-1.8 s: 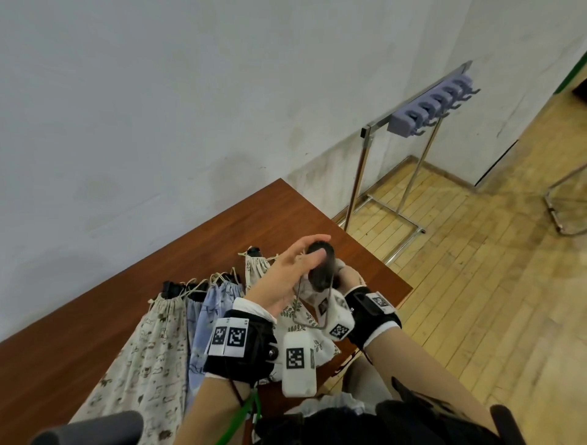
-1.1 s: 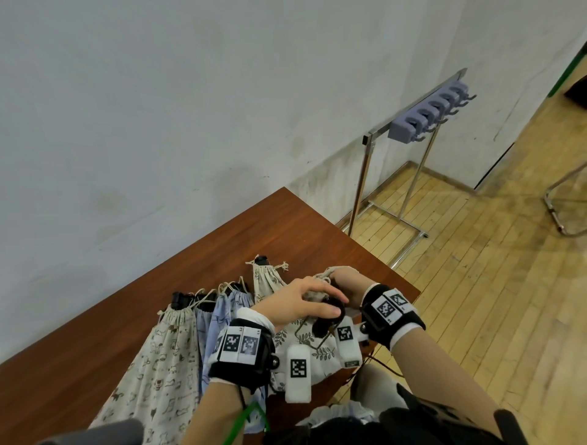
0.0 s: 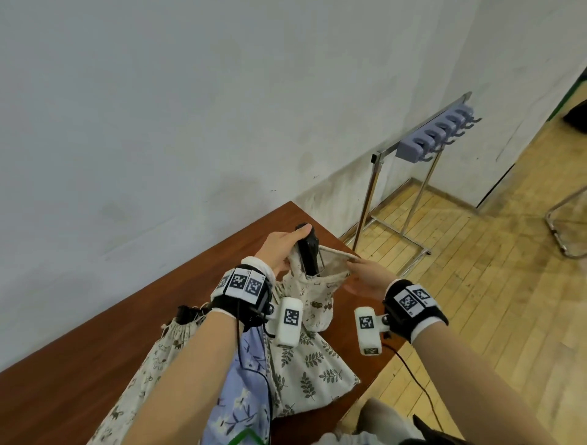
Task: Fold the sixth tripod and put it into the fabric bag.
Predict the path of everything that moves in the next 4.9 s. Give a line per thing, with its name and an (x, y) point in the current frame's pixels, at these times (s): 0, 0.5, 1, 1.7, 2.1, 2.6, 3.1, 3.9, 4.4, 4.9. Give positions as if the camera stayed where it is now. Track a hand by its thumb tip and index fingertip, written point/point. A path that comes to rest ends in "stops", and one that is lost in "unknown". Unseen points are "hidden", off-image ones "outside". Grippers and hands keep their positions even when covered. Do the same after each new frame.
black folded tripod: (308, 250) (318, 245) (330, 246) (344, 244) (349, 246) (350, 245) (336, 242) (343, 232) (332, 238) (335, 230)
cream patterned drawstring bag: (317, 292) (336, 267) (347, 269) (361, 280) (366, 272) (353, 277) (338, 284) (342, 281) (337, 271) (338, 263)
left hand: (313, 227)/(308, 243) (312, 220)/(304, 239) (337, 219)/(323, 242) (356, 221)/(338, 239) (367, 220)/(341, 236) (364, 226)/(342, 243) (309, 252)/(314, 249) (292, 265)/(308, 259) (316, 210)/(314, 222) (333, 178)/(338, 192)
right hand: (348, 267)/(343, 263) (367, 251)/(368, 233) (389, 246)/(384, 244) (398, 274)/(398, 270) (410, 244)/(409, 234) (362, 196)/(358, 181) (332, 227)/(327, 211) (351, 209)/(333, 209) (327, 225)/(321, 220) (328, 216)/(322, 219)

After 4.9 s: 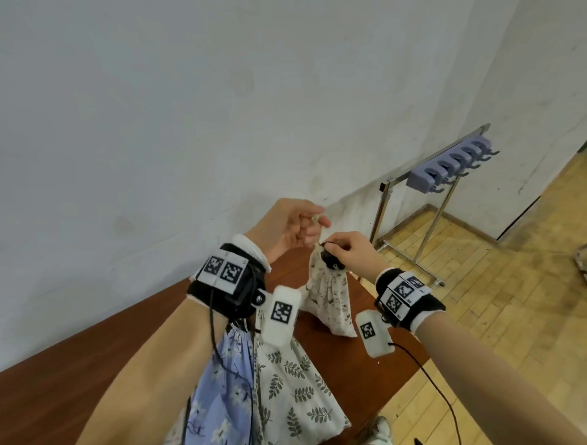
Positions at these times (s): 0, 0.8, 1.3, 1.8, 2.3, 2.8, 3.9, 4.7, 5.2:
black folded tripod: (332, 261) (339, 253) (341, 254) (362, 210) (357, 230) (340, 260) (350, 283) (426, 243) (487, 229)
cream patterned drawstring bag: (329, 297) (330, 294) (332, 293) (363, 278) (355, 274) (340, 321) (336, 333) (392, 284) (443, 291)
left hand: (325, 213)/(330, 227) (345, 257)/(341, 207) (344, 258)/(350, 213) (333, 207)/(339, 203) (363, 219)/(372, 190) (342, 262)/(366, 225) (368, 287)/(374, 263) (439, 221)/(442, 222) (482, 205)/(474, 201)
right hand: (325, 246)/(320, 249) (346, 210)/(343, 218) (370, 188)/(365, 208) (377, 199)/(371, 186) (362, 197)/(370, 210) (376, 249)/(363, 257) (374, 261)/(371, 269) (435, 200)/(427, 209) (482, 210)/(487, 218)

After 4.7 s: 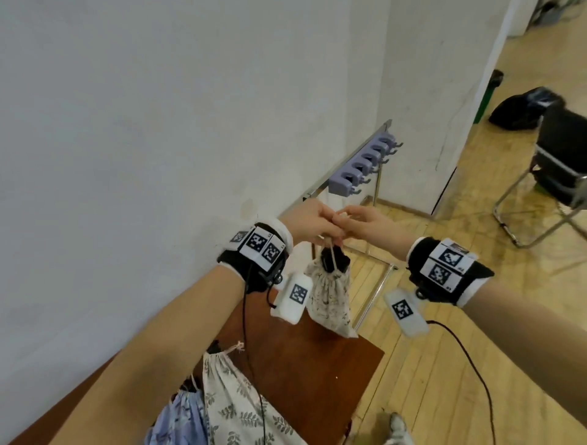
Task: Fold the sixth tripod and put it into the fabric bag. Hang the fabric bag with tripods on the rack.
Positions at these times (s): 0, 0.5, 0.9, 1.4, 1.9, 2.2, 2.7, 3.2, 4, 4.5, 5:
black folded tripod: (334, 260) (384, 232) (384, 213) (361, 202) (357, 213) (351, 209) stops
cream patterned drawstring bag: (330, 296) (385, 282) (381, 252) (358, 237) (353, 247) (349, 243) stops
leaf-print drawstring bag with tripod: (240, 408) (240, 408) (240, 408) (240, 408) (240, 408) (240, 408) (240, 408) (240, 408) (240, 408) (217, 422) (180, 362)
left hand: (340, 236)/(343, 236) (384, 205)/(378, 201) (387, 200)/(380, 197) (354, 193)/(349, 188) (360, 195)/(349, 200) (340, 201)/(339, 198) (322, 273)/(321, 268) (232, 417)/(231, 412) (195, 349)/(195, 356) (200, 323)/(203, 329) (234, 273)/(236, 280)
right hand: (331, 218)/(329, 225) (386, 208)/(390, 215) (389, 191)/(392, 192) (362, 182)/(362, 185) (358, 193)/(358, 198) (365, 184)/(365, 185) (323, 236)/(328, 238) (278, 315)/(279, 318) (216, 346)/(215, 352) (233, 325)/(225, 323) (216, 293)/(214, 261)

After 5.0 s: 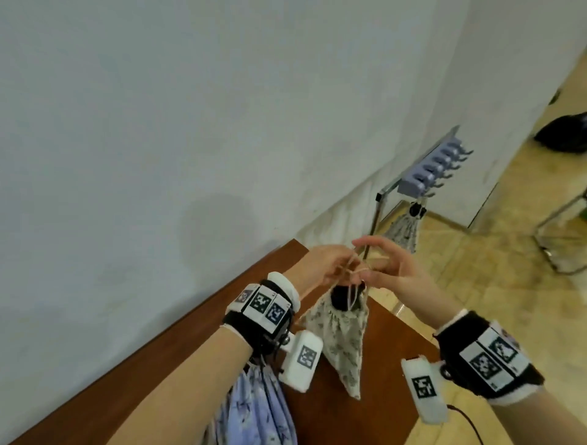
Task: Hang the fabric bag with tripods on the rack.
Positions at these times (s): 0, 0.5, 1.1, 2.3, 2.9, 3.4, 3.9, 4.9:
leaf-print drawstring bag with tripod: (341, 335) (453, 301) (548, 242) (436, 219) (421, 226) stops
blue floral drawstring bag with tripod: (255, 408) (255, 408) (255, 408) (255, 408) (255, 408) (255, 408) (255, 408) outside
left hand: (355, 259)/(359, 266) (496, 224)/(476, 230) (579, 187)/(577, 187) (429, 186)/(437, 181) (420, 188)/(426, 181) (364, 250)/(364, 243) (263, 375)/(268, 369) (259, 359)/(257, 362)
right hand: (357, 275)/(351, 244) (475, 230)/(460, 202) (577, 184)/(567, 169) (441, 182)/(448, 184) (442, 178)/(436, 178) (399, 204)/(394, 205) (324, 307)/(315, 311) (257, 352)/(254, 350)

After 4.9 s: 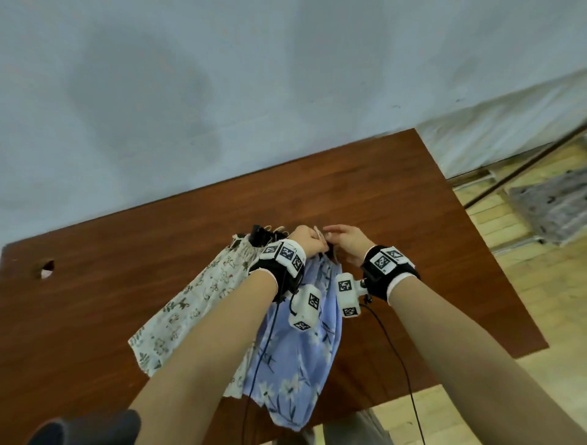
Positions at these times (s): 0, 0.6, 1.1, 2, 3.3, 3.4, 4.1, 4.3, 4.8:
blue floral drawstring bag with tripod: (298, 349) (325, 328) (377, 341) outside outside outside outside outside outside
left hand: (326, 247)/(323, 248) (353, 224)/(356, 221) (404, 253)/(455, 251) outside outside outside outside outside outside
right hand: (326, 238)/(322, 235) (394, 229)/(386, 215) (452, 247)/(458, 230) outside outside outside outside outside outside

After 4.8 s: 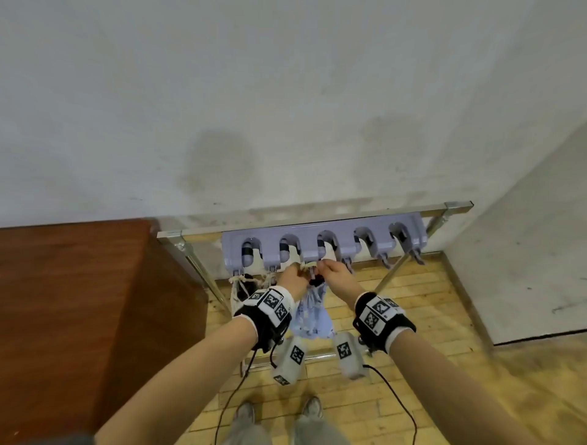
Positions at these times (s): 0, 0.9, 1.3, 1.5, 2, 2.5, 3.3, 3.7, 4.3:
blue floral drawstring bag with tripod: (312, 312) (300, 320) stops
left hand: (304, 276)/(307, 279) (216, 251)/(212, 244) outside outside outside outside outside outside outside
right hand: (319, 263)/(315, 277) (323, 304)/(327, 289) (142, 327)/(143, 315) (39, 362)/(49, 343) outside outside outside outside outside

